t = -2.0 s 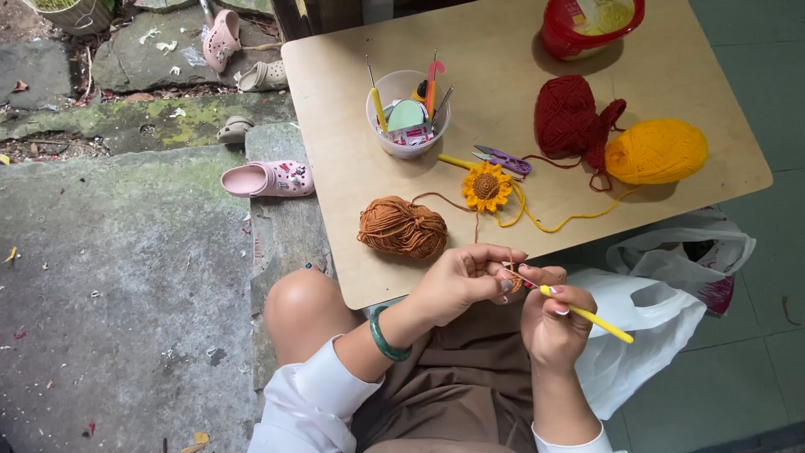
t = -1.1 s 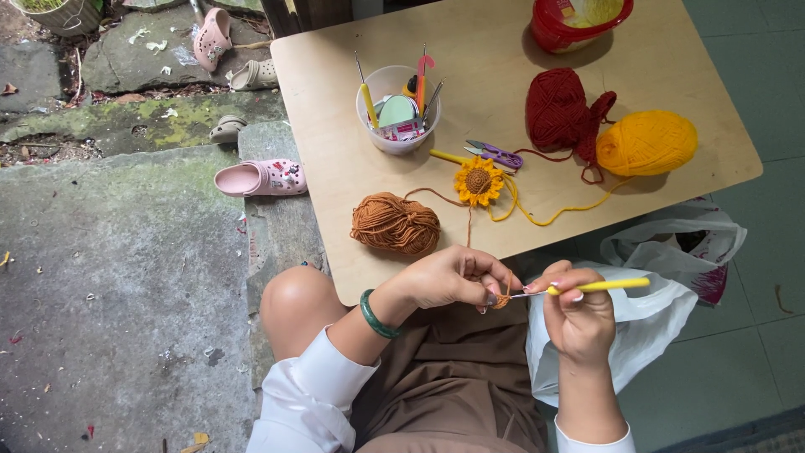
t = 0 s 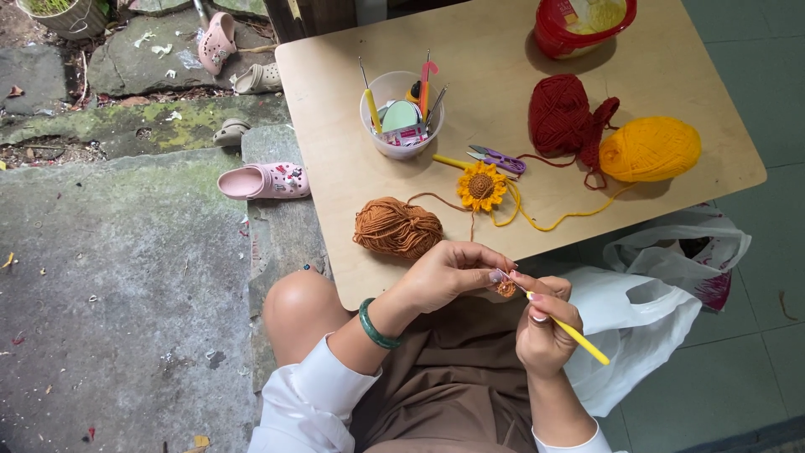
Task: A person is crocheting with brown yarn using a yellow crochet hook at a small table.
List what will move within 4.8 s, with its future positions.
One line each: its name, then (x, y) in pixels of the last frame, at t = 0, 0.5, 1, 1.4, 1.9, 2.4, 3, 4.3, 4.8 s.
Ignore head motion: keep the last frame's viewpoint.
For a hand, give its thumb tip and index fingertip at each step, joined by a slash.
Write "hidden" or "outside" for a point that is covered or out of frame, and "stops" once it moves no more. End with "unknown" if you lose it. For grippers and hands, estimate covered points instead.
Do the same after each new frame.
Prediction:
yellow crochet hook: (561, 323) (562, 320) (555, 288) (539, 306) (555, 304) (536, 318) (517, 326) (569, 315) (551, 317)
small brown crochet piece: (504, 288) (505, 281) (502, 260) (497, 265) (491, 265) (486, 263) (495, 269) (496, 280) (497, 281)
left hand: (501, 277)/(512, 270) (494, 263)/(505, 249) (474, 241)/(483, 228) (498, 270)/(506, 236) (487, 269)/(493, 238) (481, 261)/(486, 237) (493, 266)/(488, 230) (487, 278)/(499, 241) (492, 283)/(506, 247)
right hand: (534, 307)/(532, 305) (535, 305)/(534, 298) (536, 276)/(525, 268) (520, 287)/(510, 284) (531, 298)/(517, 290) (508, 309)/(505, 298) (497, 303)/(498, 300) (547, 306)/(539, 302) (525, 304)/(522, 297)

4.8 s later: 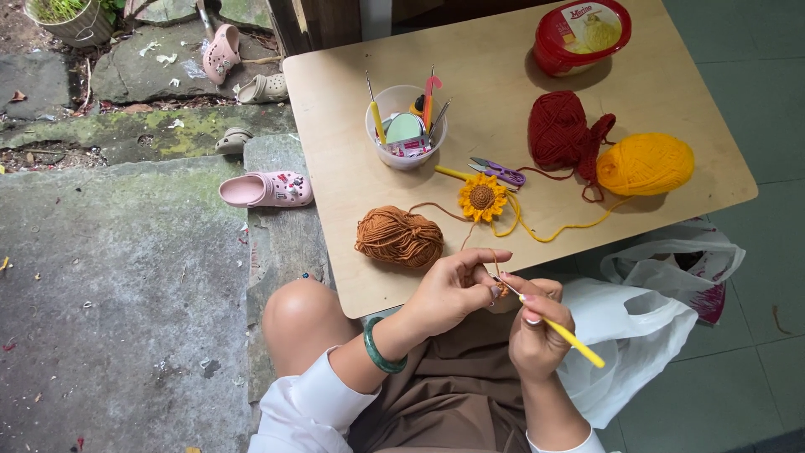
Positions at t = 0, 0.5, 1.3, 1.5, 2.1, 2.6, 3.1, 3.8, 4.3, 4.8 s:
yellow crochet hook: (555, 325) (527, 335) (556, 329) (560, 332) (567, 331) (572, 329) (579, 317) (555, 289) stops
left hand: (496, 291)/(509, 256) (502, 290)/(512, 247) (511, 296)/(517, 246) (510, 299)/(520, 250) (505, 296)/(518, 250) (493, 297)/(515, 251) (492, 301)/(519, 266) (499, 293)/(507, 249) (511, 295)/(511, 269) (502, 274)/(504, 269)
right hand: (529, 312)/(525, 304) (520, 311)/(508, 306) (533, 314)/(536, 312) (536, 316)/(539, 315) (548, 319)/(549, 317) (550, 316)/(553, 315) (556, 314)/(555, 309) (551, 288)/(543, 281) (548, 292)/(539, 280) (541, 282)/(537, 270)

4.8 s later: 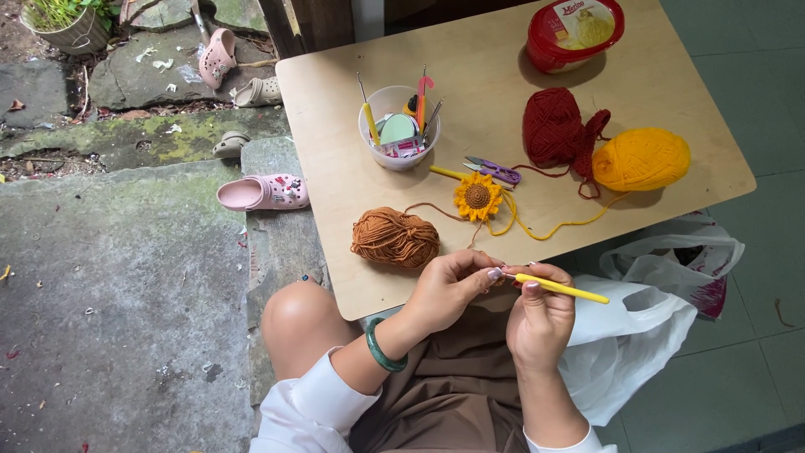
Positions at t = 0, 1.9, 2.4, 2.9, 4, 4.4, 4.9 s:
yellow crochet hook: (551, 286) (442, 162) (400, 140) (401, 137) (407, 166) (377, 162) (398, 139)
small brown crochet piece: (502, 277) (411, 204) (379, 194) (381, 193) (381, 215) (359, 212) (376, 190)
left hand: (498, 273)/(500, 268) (403, 195)/(408, 194) (369, 180)/(374, 182) (371, 179)/(375, 184) (372, 201)/(376, 205) (349, 202)/(353, 207) (365, 180)/(369, 182)

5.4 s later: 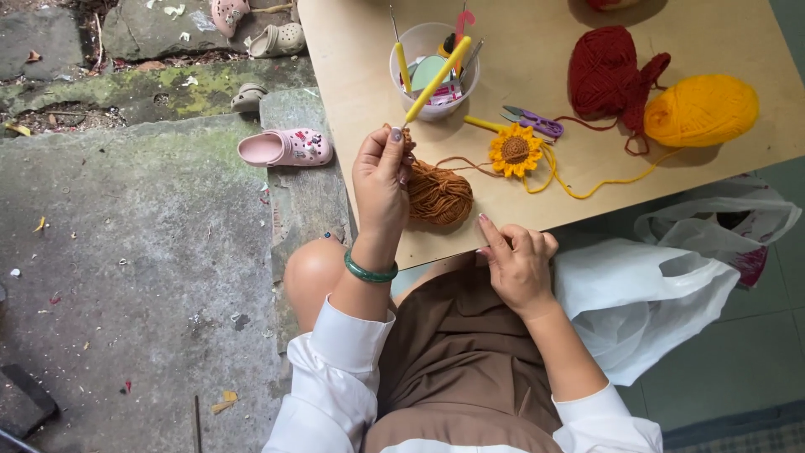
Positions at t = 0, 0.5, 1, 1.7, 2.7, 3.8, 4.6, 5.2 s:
yellow crochet hook: (433, 84) (465, 102) (513, 135) (530, 152) (530, 152) (544, 193) (552, 192) (551, 185)
small brown crochet piece: (406, 145) (426, 152) (463, 172) (483, 189) (481, 188) (488, 198) stops
left hand: (395, 132)/(400, 135) (418, 140)/(420, 144) (456, 162)/(459, 169) (473, 179)/(479, 188) (471, 176)/(477, 187) (479, 184)/(485, 191) (483, 188)/(488, 194) (485, 186)/(491, 194)
right hand: (481, 250)/(482, 220) (486, 249)/(478, 244) (491, 243)/(490, 241) (491, 189)/(496, 193) (480, 194)/(486, 196) (486, 198)/(497, 200) (498, 196)/(504, 203) (492, 196)/(505, 201)

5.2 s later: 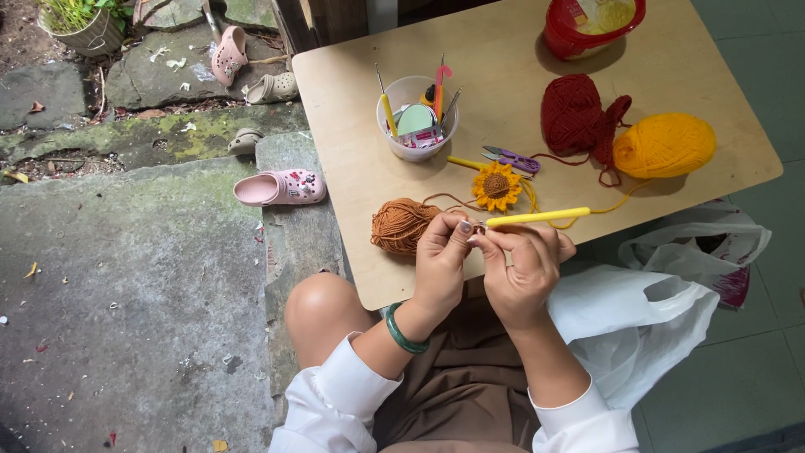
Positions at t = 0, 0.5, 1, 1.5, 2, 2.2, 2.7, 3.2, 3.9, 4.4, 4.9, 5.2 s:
yellow crochet hook: (530, 218) (532, 231) (536, 236) (535, 258) (535, 257) (534, 257) (539, 276) (552, 273) (550, 277) (558, 275) (569, 281) (579, 288)
small brown crochet piece: (475, 232) (479, 235) (481, 236) (489, 239) (497, 256) (497, 258) (491, 256) (492, 257) (493, 256) (499, 259) (498, 269) (498, 268)
left hand: (469, 220)/(474, 227) (471, 222)/(476, 229) (477, 224)/(478, 229) (485, 239)/(489, 208) (491, 251)/(492, 208) (489, 255)/(490, 207) (492, 261)/(500, 216) (490, 258)/(497, 218) (499, 260)/(498, 217) (498, 266)/(498, 220) (494, 270)/(502, 230) (493, 269)/(502, 231)
right hand: (474, 230)/(487, 234) (478, 237)/(491, 236) (514, 238)/(518, 225) (517, 249)/(526, 247) (520, 255)/(525, 245) (518, 255)/(523, 248) (509, 264)/(520, 266) (521, 266)/(531, 267) (518, 266)/(527, 267) (531, 268)/(539, 269) (536, 278)/(543, 280) (539, 281)/(548, 285)

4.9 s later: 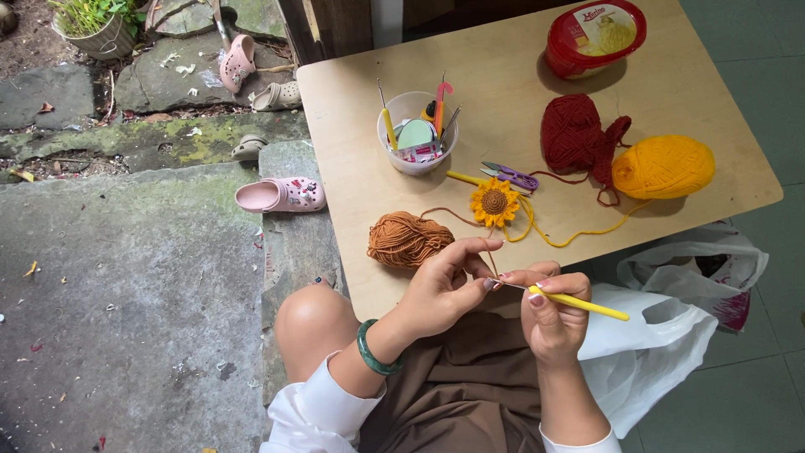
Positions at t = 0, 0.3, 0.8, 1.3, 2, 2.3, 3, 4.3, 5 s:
yellow crochet hook: (565, 299) (575, 307) (552, 331) (527, 328) (562, 324) (567, 316) (543, 334) (585, 335) (571, 306)
small brown crochet piece: (494, 284) (495, 284) (493, 277) (503, 280) (495, 286) (493, 283) (507, 289) (503, 303) (512, 306)
left hand: (490, 285)/(499, 246) (490, 285)/(499, 247) (484, 278)/(494, 241) (502, 277)/(487, 234) (493, 286)/(496, 243) (487, 283)/(496, 245) (498, 287)/(516, 254) (498, 301)/(522, 267) (502, 306)/(529, 272)
right hand: (532, 295)/(539, 298) (534, 298)/(543, 303) (521, 302)/(532, 309) (513, 296)/(521, 301) (527, 307)/(545, 308) (536, 305)/(549, 303) (523, 307)/(536, 314) (550, 324)/(563, 322) (562, 307)/(564, 300)

